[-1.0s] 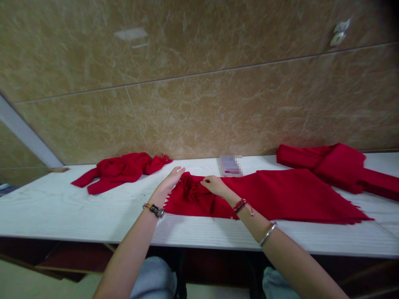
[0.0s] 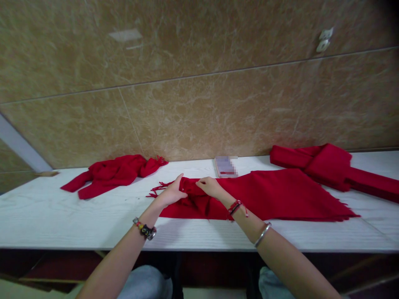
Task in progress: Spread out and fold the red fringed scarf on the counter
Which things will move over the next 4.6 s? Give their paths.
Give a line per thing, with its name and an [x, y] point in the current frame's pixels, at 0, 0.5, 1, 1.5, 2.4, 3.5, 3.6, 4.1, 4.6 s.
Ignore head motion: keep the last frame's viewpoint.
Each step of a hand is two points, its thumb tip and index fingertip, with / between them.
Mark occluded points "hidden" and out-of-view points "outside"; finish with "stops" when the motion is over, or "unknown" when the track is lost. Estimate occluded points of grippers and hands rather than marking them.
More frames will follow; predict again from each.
red fringed scarf: [252, 196] [251, 196] [249, 196] [251, 196] [247, 197] [242, 198] [243, 198] [240, 196] [235, 197]
left hand: [188, 195]/[183, 172] [168, 192]/[171, 184] [164, 181]/[166, 184] [172, 185]/[174, 183] [176, 185]/[180, 178] [163, 209]/[165, 212] [164, 207]/[165, 212] [161, 199]/[166, 201] [230, 197]/[226, 185]
right hand: [197, 183]/[198, 191] [197, 184]/[198, 191] [192, 193]/[191, 189] [191, 198]/[191, 188] [191, 199]/[191, 188] [186, 202]/[186, 202] [187, 200]/[187, 201] [184, 203]/[183, 188] [261, 178]/[260, 168]

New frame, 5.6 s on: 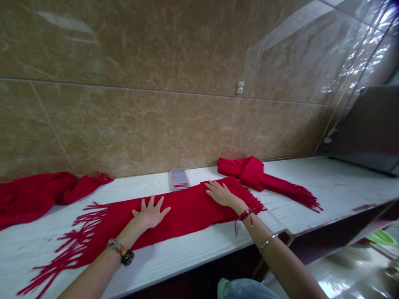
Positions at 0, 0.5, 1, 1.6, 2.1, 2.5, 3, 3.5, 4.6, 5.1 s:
red fringed scarf: [184, 212] [179, 212] [178, 210] [179, 206] [180, 205] [184, 206] [192, 202] [189, 209] [193, 206] [198, 205]
left hand: [169, 206]/[163, 198] [144, 195]/[146, 197] [140, 195]/[139, 197] [128, 194]/[135, 186] [149, 206]/[145, 196] [156, 209]/[157, 202] unknown
right hand: [208, 191]/[205, 185] [215, 177]/[213, 179] [216, 179]/[214, 181] [215, 179]/[212, 176] [204, 195]/[202, 186] [188, 222]/[183, 208] [171, 223]/[168, 216] [113, 234]/[115, 238] [154, 180]/[153, 181] [162, 178]/[158, 182]

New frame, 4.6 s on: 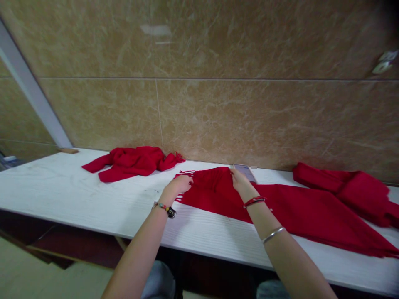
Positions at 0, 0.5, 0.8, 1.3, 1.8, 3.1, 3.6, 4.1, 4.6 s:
left hand: [189, 185]/[194, 187] [192, 179]/[196, 176] [188, 181]/[190, 180] [193, 181]/[195, 180] [190, 176]/[191, 177] [173, 175]/[169, 177] [184, 190]/[182, 186] [181, 207]/[181, 213] [210, 183]/[201, 171]
right hand: [226, 167]/[226, 167] [230, 166]/[227, 169] [229, 174]/[228, 172] [223, 178]/[222, 177] [223, 179]/[221, 177] [222, 177]/[222, 177] [221, 178]/[218, 178] [221, 177]/[218, 178] [215, 175]/[214, 179]

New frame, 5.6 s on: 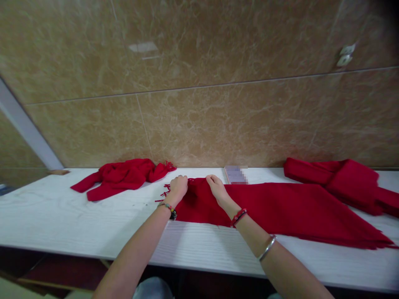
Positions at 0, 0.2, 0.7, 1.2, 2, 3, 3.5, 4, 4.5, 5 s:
left hand: [183, 181]/[185, 182] [171, 189]/[175, 190] [162, 185]/[167, 183] [170, 180]/[172, 178] [166, 205]/[174, 201] [138, 208]/[140, 213] [166, 191]/[172, 191] [164, 194]/[171, 193] [175, 190]/[179, 186] [168, 193]/[167, 186]
right hand: [206, 177]/[205, 182] [187, 200]/[187, 204] [188, 215]/[185, 202] [188, 215]/[185, 202] stops

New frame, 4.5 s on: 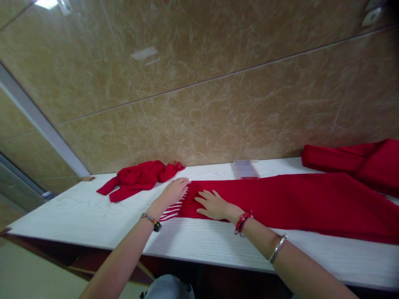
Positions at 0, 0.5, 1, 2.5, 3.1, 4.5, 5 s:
red fringed scarf: [273, 202] [273, 201] [273, 200] [263, 197] [263, 197] [323, 200] [331, 203]
left hand: [184, 188]/[189, 184] [178, 192]/[178, 184] [190, 198]/[192, 189] [227, 181]/[228, 180] [229, 179]/[231, 179] [341, 169]/[341, 168] [360, 187]/[346, 173]
right hand: [197, 210]/[194, 199] [195, 211]/[194, 197] [212, 200]/[215, 188] [236, 221]/[230, 220] [239, 215]/[238, 216] outside/[381, 200] outside

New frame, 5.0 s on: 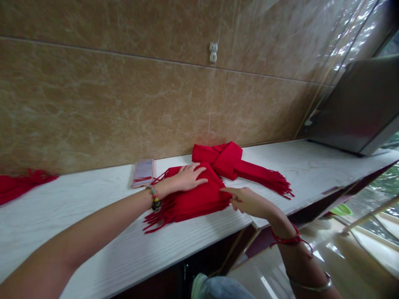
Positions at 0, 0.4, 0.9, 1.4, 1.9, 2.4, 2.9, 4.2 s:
red fringed scarf: [192, 196] [189, 197] [125, 222] [87, 228] [70, 233] [94, 222] [86, 225] [55, 238]
left hand: [206, 180]/[205, 169] [199, 195]/[196, 178] [130, 220]/[132, 194] [75, 218]/[76, 200] [34, 261]/[67, 239] [69, 266]/[101, 231] [40, 245]/[86, 227] outside/[36, 239]
right hand: [233, 198]/[219, 191] [204, 178]/[203, 170] [136, 209]/[139, 192] [81, 230]/[101, 202] [92, 271]/[86, 231] [146, 214]/[140, 214] [148, 213]/[149, 215] [133, 212]/[131, 195]

